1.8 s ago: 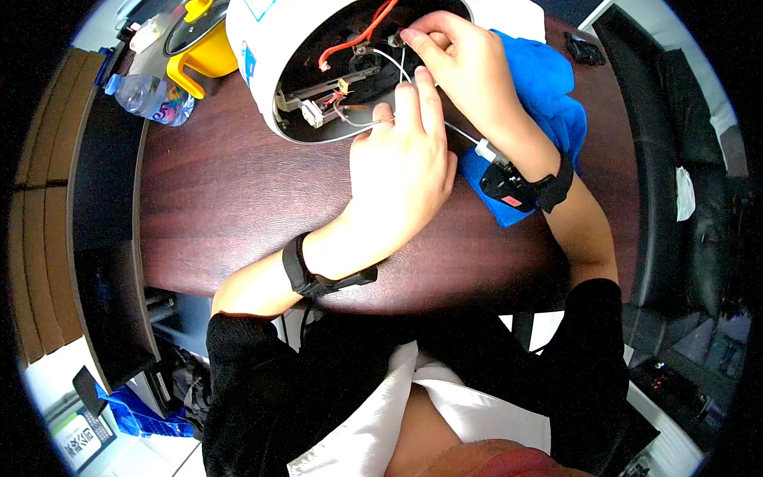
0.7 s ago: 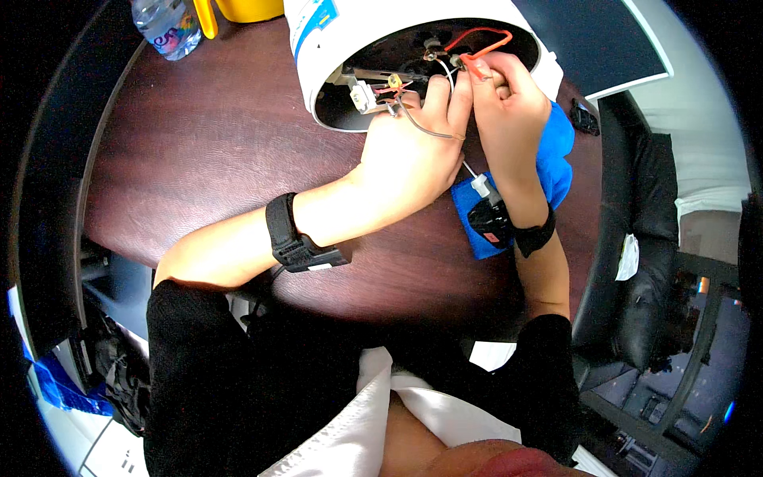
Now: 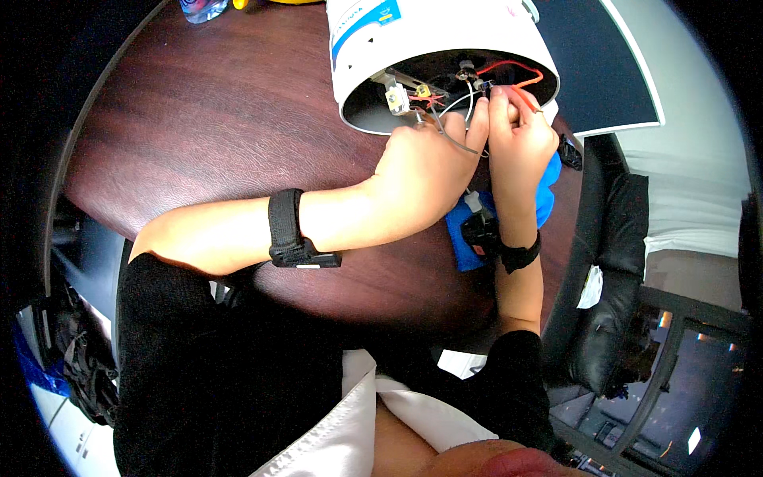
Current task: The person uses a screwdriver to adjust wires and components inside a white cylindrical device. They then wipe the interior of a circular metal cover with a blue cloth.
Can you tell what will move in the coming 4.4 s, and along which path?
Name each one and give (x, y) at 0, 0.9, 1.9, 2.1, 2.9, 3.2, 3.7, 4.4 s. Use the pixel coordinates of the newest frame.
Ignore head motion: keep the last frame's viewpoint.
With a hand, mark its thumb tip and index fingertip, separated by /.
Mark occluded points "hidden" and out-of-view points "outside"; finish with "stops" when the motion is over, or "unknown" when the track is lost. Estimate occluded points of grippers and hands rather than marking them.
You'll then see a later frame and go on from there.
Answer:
left hand: (456, 146)/(476, 103) (454, 139)/(480, 92) (452, 142)/(471, 90) stops

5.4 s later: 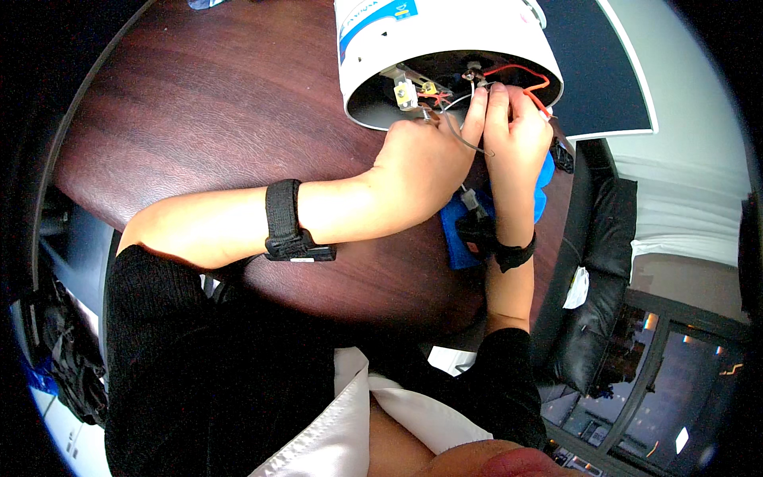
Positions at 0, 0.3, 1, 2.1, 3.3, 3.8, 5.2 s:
screwdriver with gray and white handle: (470, 199) (470, 199) (470, 199) (469, 200) (533, 184) (537, 181) (528, 182)
left hand: (452, 142)/(473, 91) (450, 143)/(470, 92) (451, 140)/(472, 90) (445, 164)/(482, 91) (440, 155)/(481, 80) (445, 152)/(475, 74) (441, 153)/(472, 72)
right hand: (490, 85)/(493, 89) (492, 86)/(494, 97) (494, 84)/(496, 87) (457, 206)/(477, 193) (524, 194)/(541, 182) (529, 191)/(545, 177) (518, 187)/(526, 180)

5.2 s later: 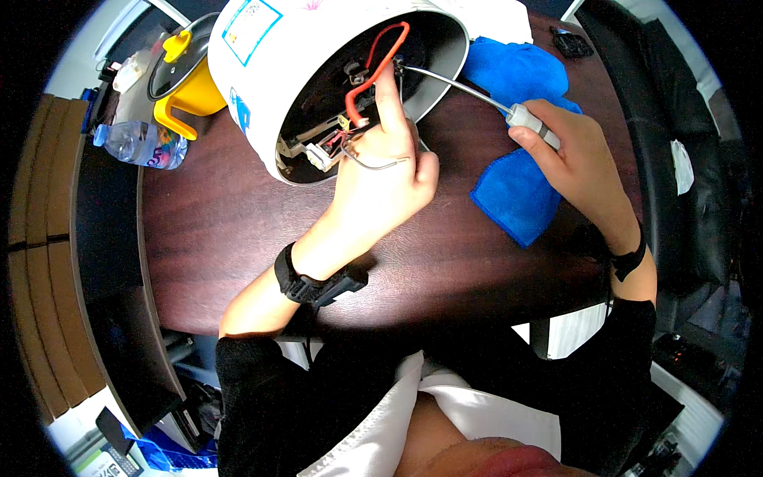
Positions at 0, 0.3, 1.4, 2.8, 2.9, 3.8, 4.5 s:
screwdriver with gray and white handle: (520, 117) (514, 124) (522, 100) (510, 124) (509, 126) (514, 124) (500, 128)
left hand: (416, 151)/(370, 64) (415, 150)/(368, 64) (420, 121)/(379, 51) (420, 123)/(381, 57) (420, 128)/(384, 59) (377, 63)/(422, 76) (389, 53)/(418, 68)
right hand: (511, 131)/(521, 113) (505, 137)/(514, 132) (513, 115)/(534, 102) (499, 139)/(517, 123) (496, 140)/(519, 131) (499, 134)/(528, 134) (484, 131)/(507, 154)

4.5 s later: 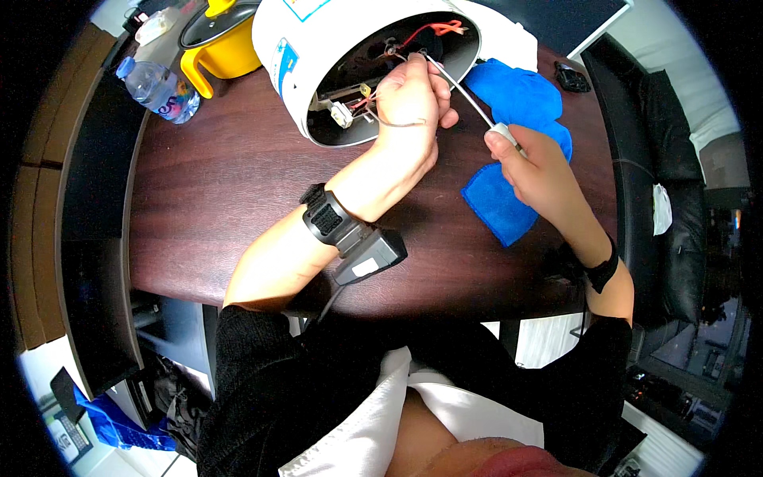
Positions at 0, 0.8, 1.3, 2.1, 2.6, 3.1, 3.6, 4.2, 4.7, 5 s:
screwdriver with gray and white handle: (501, 134) (477, 143) (516, 123) (510, 118) (503, 117) (495, 122) (499, 118) (498, 119) (465, 134) (457, 137)
left hand: (419, 53)/(441, 71) (416, 52)/(440, 72) (428, 79)/(451, 94) (294, 69)/(289, 5) (291, 67)/(289, 3) (283, 69)/(288, 4) (284, 70)/(285, 5) (285, 70)/(290, 4) (297, 70)/(294, 9) (296, 69)/(295, 5)
right hand: (487, 133)/(502, 158) (482, 127)/(471, 164) (505, 131)/(527, 133) (497, 128)/(515, 122) (491, 129)/(514, 119) (479, 133)/(507, 129) (485, 129)/(506, 121) (481, 126)/(505, 130) (451, 131)/(457, 161) (457, 124)/(450, 165)

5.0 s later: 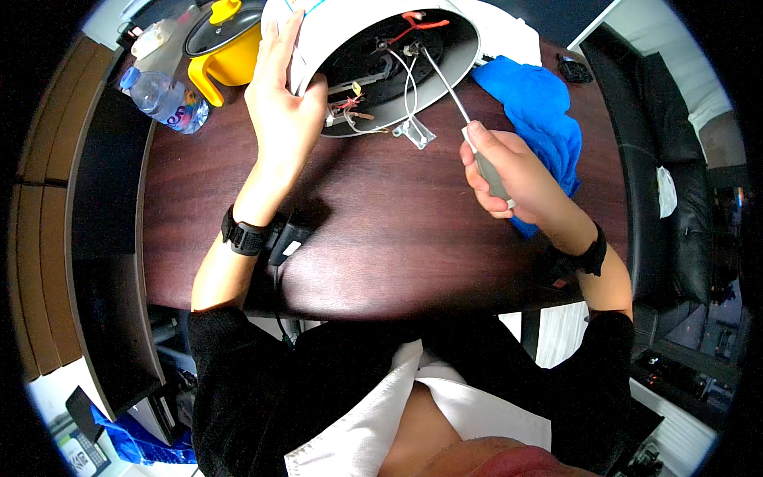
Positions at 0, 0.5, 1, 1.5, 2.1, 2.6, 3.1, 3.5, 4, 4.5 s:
screwdriver with gray and white handle: (471, 134) (452, 135) (464, 139) (495, 136) (494, 119) (469, 87) (447, 59) (442, 54) (442, 53) (446, 81)
left hand: (306, 74)/(302, 10) (308, 73)/(302, 12) (305, 74)/(293, 10) (358, 105)/(356, 63) (435, 88)/(397, 58) (411, 72)/(400, 53) (408, 69)/(405, 49) (400, 74)/(400, 50) (393, 80)/(395, 55) (398, 81)/(380, 79)
right hand: (470, 121)/(466, 161) (460, 117)/(437, 159) (454, 133)/(453, 164) (479, 140)/(495, 154) (479, 120)/(491, 133) (453, 89)/(466, 103) (427, 63)/(443, 69) (421, 58)/(441, 67) (418, 58)/(443, 68) (420, 83)/(445, 97)

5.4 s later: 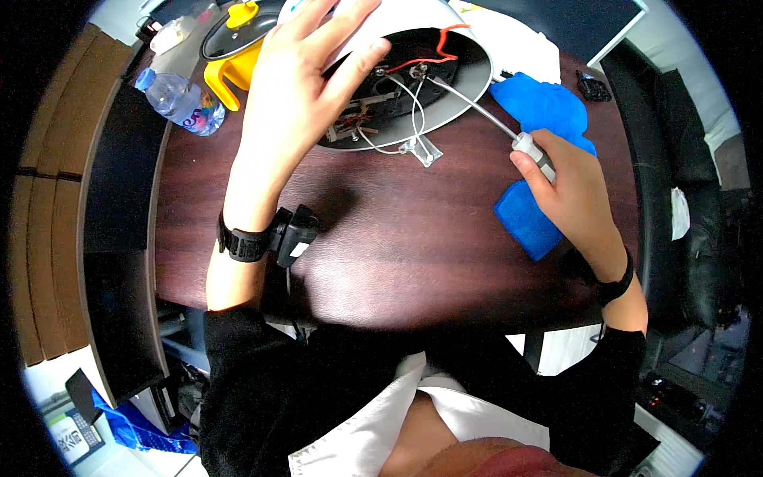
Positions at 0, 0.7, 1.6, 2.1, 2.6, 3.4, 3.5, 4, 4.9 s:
screwdriver with gray and white handle: (525, 144) (538, 141) (530, 145) (535, 139) (517, 147) (514, 139) (512, 130) (511, 138) (552, 105)
left hand: (370, 52)/outside (368, 50)/outside (347, 39)/outside (348, 56)/(371, 0) (344, 45)/outside (341, 48)/outside (340, 47)/outside (333, 48)/outside (338, 46)/outside
right hand: (513, 154)/(528, 147) (528, 147)/(538, 147) (521, 141)/(531, 167) (517, 139)/(531, 147) (516, 134)/(507, 166) (499, 147)/(512, 163) (497, 139)/(510, 154) (494, 143)/(513, 146) (537, 112)/(556, 121)

